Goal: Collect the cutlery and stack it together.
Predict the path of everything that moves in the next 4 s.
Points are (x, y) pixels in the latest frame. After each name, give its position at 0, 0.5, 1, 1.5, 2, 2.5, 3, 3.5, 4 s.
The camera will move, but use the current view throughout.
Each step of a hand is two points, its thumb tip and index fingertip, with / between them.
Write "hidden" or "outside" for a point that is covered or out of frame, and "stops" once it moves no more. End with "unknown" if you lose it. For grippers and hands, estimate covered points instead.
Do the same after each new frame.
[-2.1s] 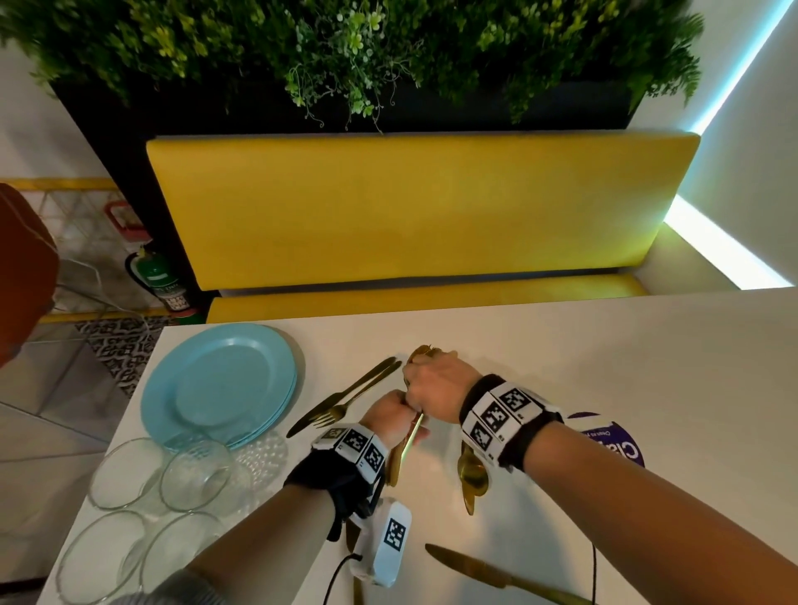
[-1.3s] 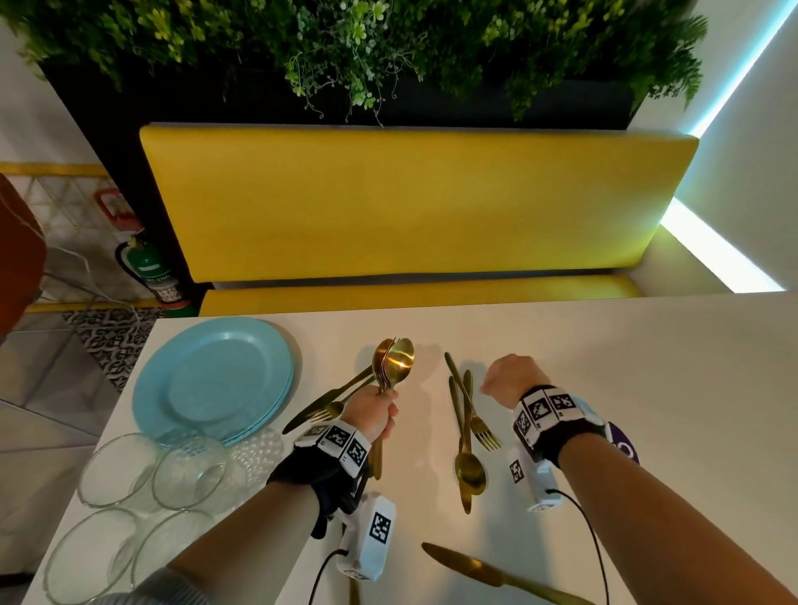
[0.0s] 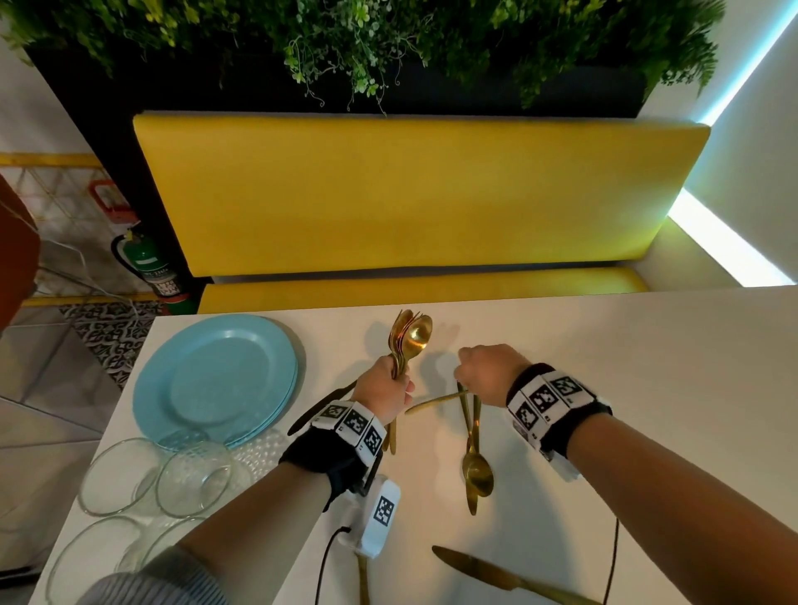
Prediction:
bunch of gold spoons and forks: (401, 364) (408, 415) (407, 395) (388, 387) (379, 385) (371, 383) (393, 427) (353, 520) outside
gold fork: (436, 400) (412, 435) (418, 382) hidden hidden hidden hidden hidden hidden
gold spoon: (476, 449) (476, 449) (476, 449) (475, 442) (463, 438) (436, 395) (408, 425) (362, 517) hidden
left hand: (401, 370)/(407, 370) (425, 408)/(431, 416) (413, 397)/(420, 404) (393, 392)/(400, 398) (385, 391)/(390, 397) (380, 388)/(387, 395) (401, 415)/(410, 426) (372, 512)/(380, 523) outside
right hand: (471, 378)/(465, 374) (421, 411)/(412, 408) (428, 387)/(427, 384) (473, 417)/(463, 416) (468, 417)/(452, 411) (454, 380)/(450, 383) (405, 444)/(407, 441) (374, 538)/(370, 545) outside

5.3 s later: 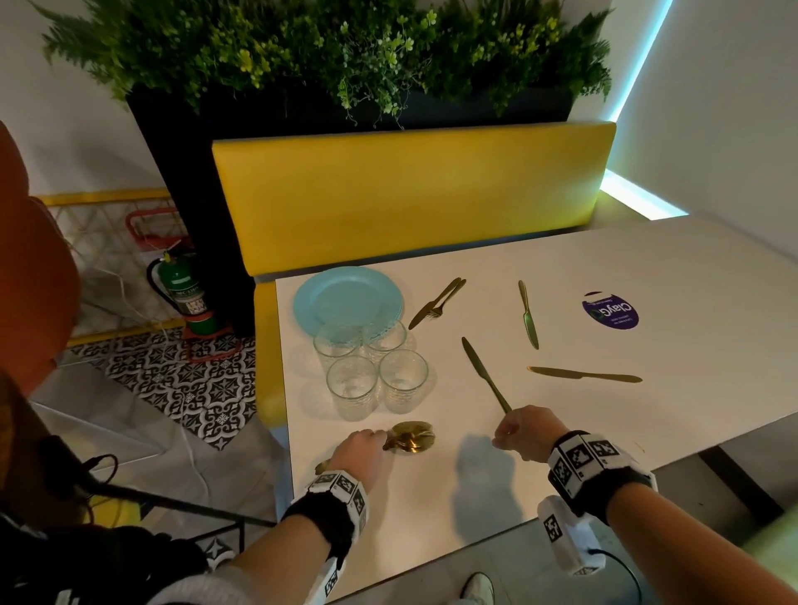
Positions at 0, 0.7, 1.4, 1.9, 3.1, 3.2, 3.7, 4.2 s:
gold fork: (448, 299) (448, 299) (448, 299) (448, 303) (440, 398) (421, 417) (391, 436) hidden
left hand: (376, 447)/(377, 438) (391, 420)/(393, 417) (441, 278)/(441, 283) (431, 271)/(429, 276) (422, 413)/(424, 402) (402, 434)/(404, 422) (379, 452)/(379, 437) (388, 438)/(395, 432)
right hand: (493, 437)/(500, 439) (484, 425)/(492, 426) (475, 304)/(467, 301) (450, 291)/(450, 293) (520, 397)/(536, 413) (522, 400)/(539, 414) (493, 407)/(493, 401) (510, 405)/(508, 408)

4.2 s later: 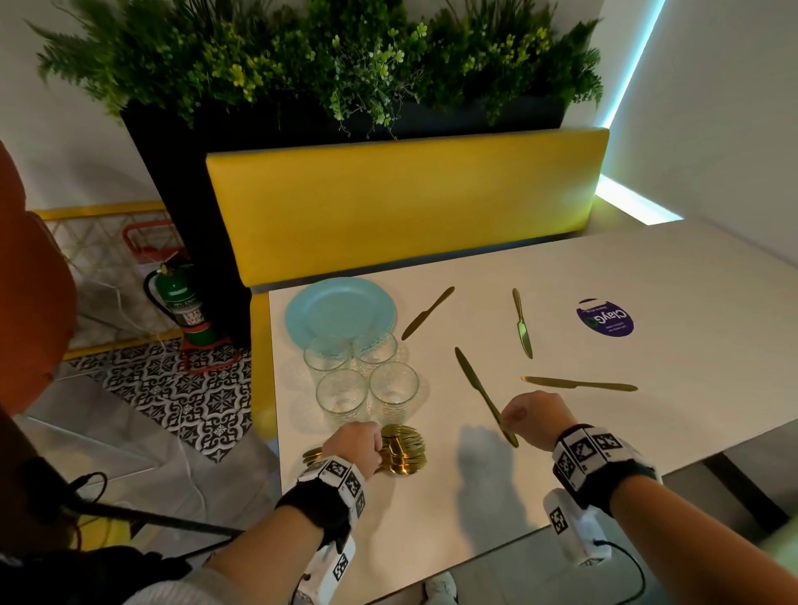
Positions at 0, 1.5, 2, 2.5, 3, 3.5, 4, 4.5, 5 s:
gold knife: (485, 395) (495, 379) (497, 350) (487, 344) (478, 335) (486, 322) (472, 322) (458, 310) (450, 309)
gold knife: (580, 384) (580, 384) (580, 384) (573, 385) (557, 372) (497, 319) (476, 316) (462, 306) (456, 306)
left hand: (379, 452)/(385, 446) (489, 363)/(482, 367) (504, 350)/(510, 358) (493, 338)/(496, 346) (485, 328)/(491, 338) (495, 305)/(504, 328) (476, 314)/(485, 323) (459, 307)/(470, 316) (455, 309)/(465, 310)
right hand: (501, 417)/(500, 419) (507, 392)/(517, 396) (514, 368)/(518, 372) (589, 374)/(589, 378) (577, 368)/(566, 372) (501, 326)/(501, 325) (490, 313)/(486, 319) (530, 314)/(507, 314) (529, 315)/(527, 321)

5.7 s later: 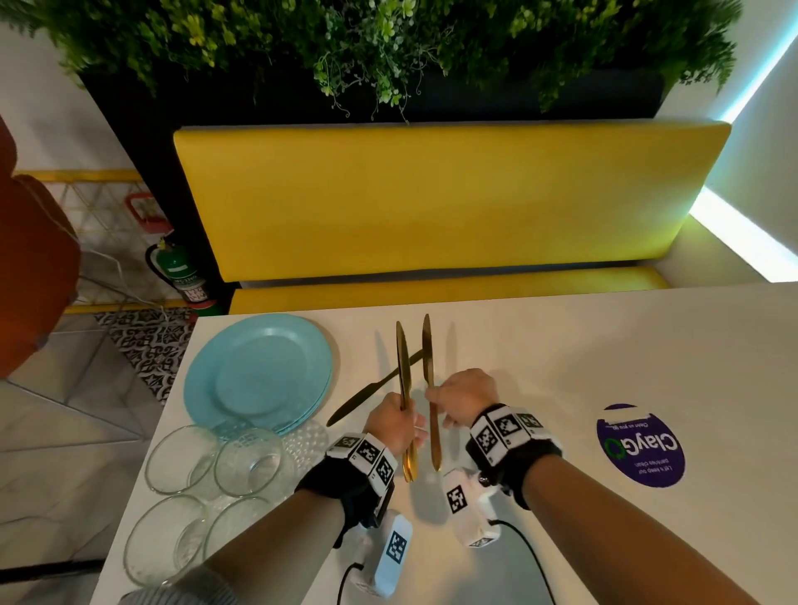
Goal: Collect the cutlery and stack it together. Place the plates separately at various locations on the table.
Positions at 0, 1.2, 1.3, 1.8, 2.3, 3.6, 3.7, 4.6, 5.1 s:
gold knife: (404, 397) (335, 385) (336, 384) (346, 393) (402, 424) outside outside outside outside
gold knife: (408, 397) (336, 382) (337, 381) (348, 393) (402, 429) outside outside outside outside
gold knife: (431, 393) (343, 382) (343, 381) (355, 392) (406, 428) outside outside outside outside
gold knife: (377, 385) (388, 396) (395, 396) (435, 387) (415, 435) outside stops
left hand: (415, 398)/(418, 406) (340, 395)/(350, 399) (345, 387)/(352, 396) (353, 395)/(365, 404) (402, 434)/(410, 441) outside outside outside (157, 387)/(171, 372)
right hand: (430, 390)/(434, 404) (408, 376)/(405, 380) (412, 380)/(409, 382) (449, 395)/(446, 390) (407, 445)/(406, 477) outside outside outside (313, 475)/(327, 467)

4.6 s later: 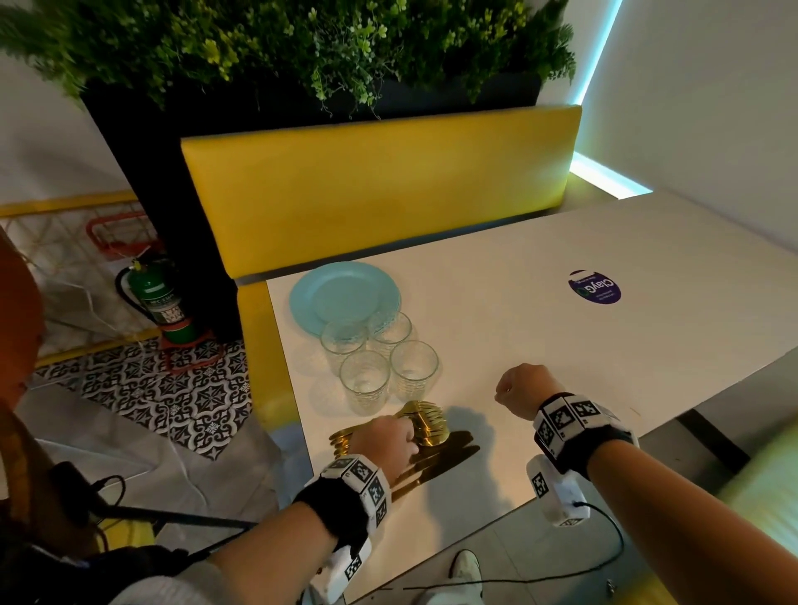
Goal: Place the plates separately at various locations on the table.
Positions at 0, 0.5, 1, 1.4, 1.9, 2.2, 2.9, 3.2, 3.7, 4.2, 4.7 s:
light blue plate: (344, 298) (344, 298) (344, 298) (345, 304) (344, 258) (368, 238) (544, 314) (619, 310) (686, 311) (708, 328) (712, 326)
light blue plate: hidden hidden hidden hidden hidden hidden (448, 304) (505, 299) (513, 271) (536, 280) (545, 288)
left hand: (417, 435)/(411, 431) (340, 270)/(335, 268) (301, 301)/(288, 305) (299, 316)/(293, 324) (298, 266)/(299, 275) (314, 234)/(317, 242) (453, 267)/(449, 284) (485, 260)/(473, 274) (501, 233)/(486, 245) (530, 237)/(516, 249) (540, 244)/(527, 256)
right hand: (502, 389)/(500, 393) (451, 301)/(449, 305) (398, 282)/(404, 279) (382, 294)/(389, 288) (387, 249)/(389, 237) (411, 228)/(424, 220) (615, 306)/(624, 321) (699, 307)/(685, 321) (726, 330)/(723, 337) (738, 358)/(734, 364) (722, 339)/(725, 363)

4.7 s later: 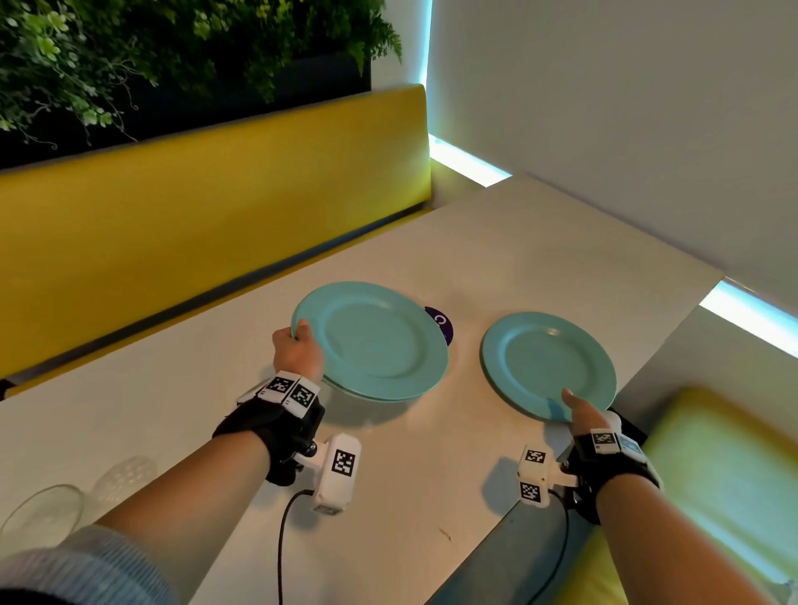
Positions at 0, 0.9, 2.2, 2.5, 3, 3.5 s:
light blue plate: (370, 339) (374, 421) (416, 463) (412, 466) (397, 491) (397, 491)
light blue plate: hidden hidden (196, 449) (200, 450) (267, 436) (330, 341)
light blue plate: hidden hidden (196, 458) (200, 459) (265, 445) (259, 352)
left hand: (298, 321)/(297, 331) (272, 410)/(270, 417) (88, 442)/(107, 442) (93, 439)/(115, 439) (136, 411)/(181, 411) (217, 333)/(241, 334)
right hand: (557, 386)/(569, 407) (411, 457)/(418, 471) (422, 548)/(433, 540) (412, 554)/(423, 563) (377, 461)/(373, 473) (396, 343)/(388, 346)

